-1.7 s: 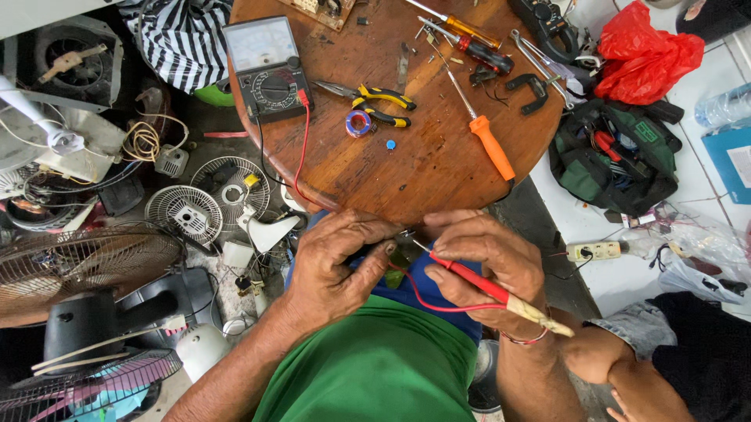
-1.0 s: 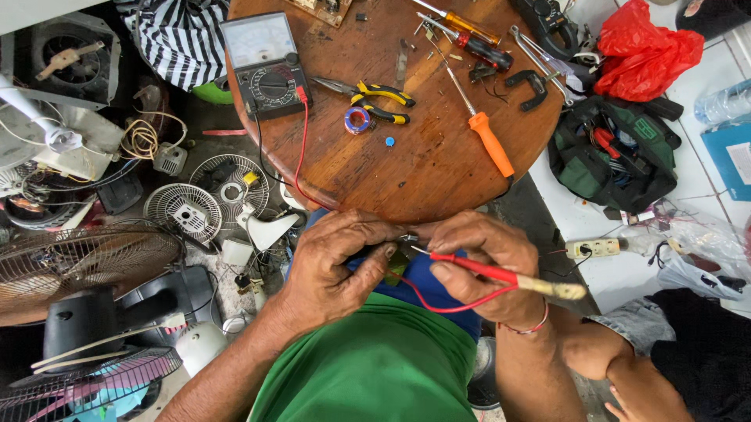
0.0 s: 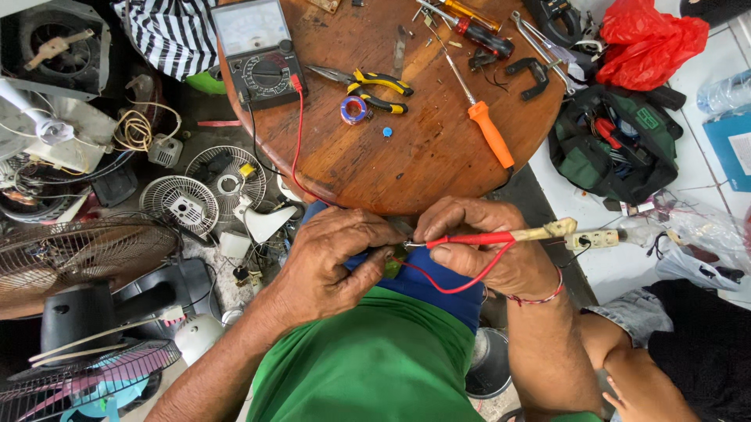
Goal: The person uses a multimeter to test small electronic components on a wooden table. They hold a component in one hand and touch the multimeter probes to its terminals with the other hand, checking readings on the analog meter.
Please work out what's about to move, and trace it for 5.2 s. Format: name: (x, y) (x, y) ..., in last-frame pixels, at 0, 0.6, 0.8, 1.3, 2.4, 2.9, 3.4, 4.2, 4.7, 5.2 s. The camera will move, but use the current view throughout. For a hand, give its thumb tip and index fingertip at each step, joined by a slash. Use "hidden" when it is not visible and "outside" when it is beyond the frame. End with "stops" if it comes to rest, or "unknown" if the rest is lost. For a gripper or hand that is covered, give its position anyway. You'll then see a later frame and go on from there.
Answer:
red multimeter probe with taped end: (493, 238) (486, 236) (486, 237) (479, 234) (381, 37) (400, 35) (409, 151) (375, 137) (377, 52) (420, 113)
black multimeter probe: (363, 254) (363, 251) (362, 254) (358, 255) (324, 150) (317, 167) (322, 188) (318, 174) (318, 148) (316, 157)
small black and silver capacitor: (407, 243) (403, 241) (403, 243) (402, 239) hidden hidden hidden hidden hidden (374, 16)
left hand: (400, 249)/(404, 244) (402, 247)/(403, 240) (403, 249)/(406, 243) (398, 250)/(398, 242) (322, 137)/(329, 130) (316, 144)/(326, 141) (327, 161)/(330, 155) (321, 164)/(323, 158) (319, 137)/(323, 132) (317, 143)/(320, 142)
right hand: (429, 252)/(426, 238) (425, 251)/(423, 236) (424, 251)/(422, 237) (420, 249)/(420, 235) (378, 21)/(377, 13) (391, 15)/outside (391, 128)/(388, 118) (370, 118)/(374, 114) (374, 37)/(386, 36) (397, 80)/(398, 90)

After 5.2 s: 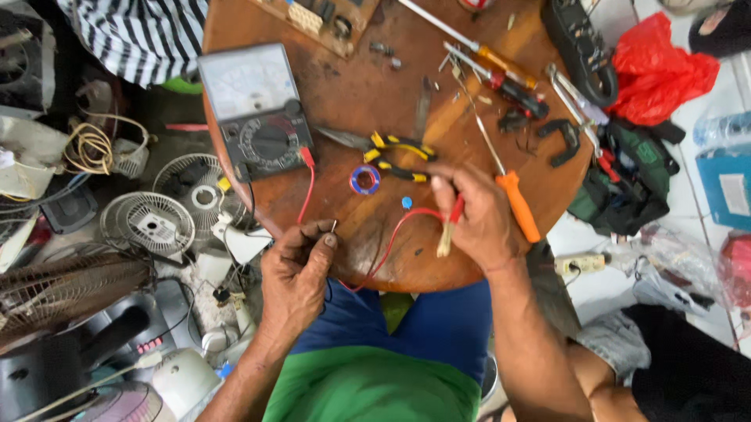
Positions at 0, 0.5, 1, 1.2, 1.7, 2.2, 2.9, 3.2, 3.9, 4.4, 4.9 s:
red multimeter probe with taped end: (455, 212) (419, 231) (442, 257) (478, 299) (502, 379) (504, 416) outside outside outside outside outside
black multimeter probe: (329, 249) (339, 260) (355, 267) (367, 302) (396, 364) (398, 387) (374, 376) (379, 383) (393, 418) (401, 412) (399, 411)
small blue disc component: (407, 203) (409, 204) (420, 225) (421, 258) (436, 309) (445, 346) (425, 349) (429, 357) (437, 389) stops
left hand: (331, 234)/(332, 228) (342, 255)/(345, 242) (360, 267)/(361, 255) (395, 291)/(399, 280) (437, 357)/(438, 335) (439, 375)/(444, 365) (412, 352)/(420, 351) (414, 364)/(423, 361) (429, 397)/(438, 392) (432, 400)/(439, 392) (423, 406)/(435, 386)
right hand: (431, 173)/(428, 178) (410, 212)/(409, 200) (420, 235)/(423, 227) (424, 265)/(423, 261) (437, 317)/(441, 308) (448, 342)/(451, 334) (489, 417)/(486, 383) (488, 413)/(502, 398) outside/(465, 415) outside/(464, 416) (450, 419)/(467, 414)

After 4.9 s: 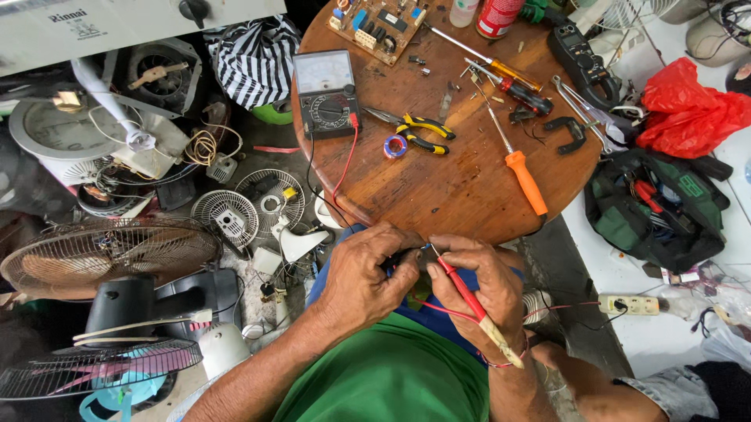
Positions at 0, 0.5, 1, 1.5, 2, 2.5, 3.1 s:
red multimeter probe with taped end: (472, 302) (475, 303) (476, 300) (476, 300) (476, 300) (466, 345) (465, 337)
black multimeter probe: (393, 260) (393, 261) (395, 261) (397, 261) (394, 259) (379, 239) (391, 255)
small blue disc component: (425, 247) (426, 249) (426, 249) (427, 248) (427, 247) (413, 231) (420, 241)
left hand: (412, 257)/(423, 245) (409, 258)/(421, 247) (412, 258)/(424, 251) (412, 258)/(426, 250) (410, 259)/(423, 251) (400, 229)/(407, 230) (410, 240)/(411, 235)
right hand: (432, 267)/(445, 262) (429, 272)/(445, 263) (431, 272)/(444, 262) (433, 269)/(446, 259) (433, 273)/(445, 258) (460, 341)/(456, 333) (423, 242)/(423, 227)

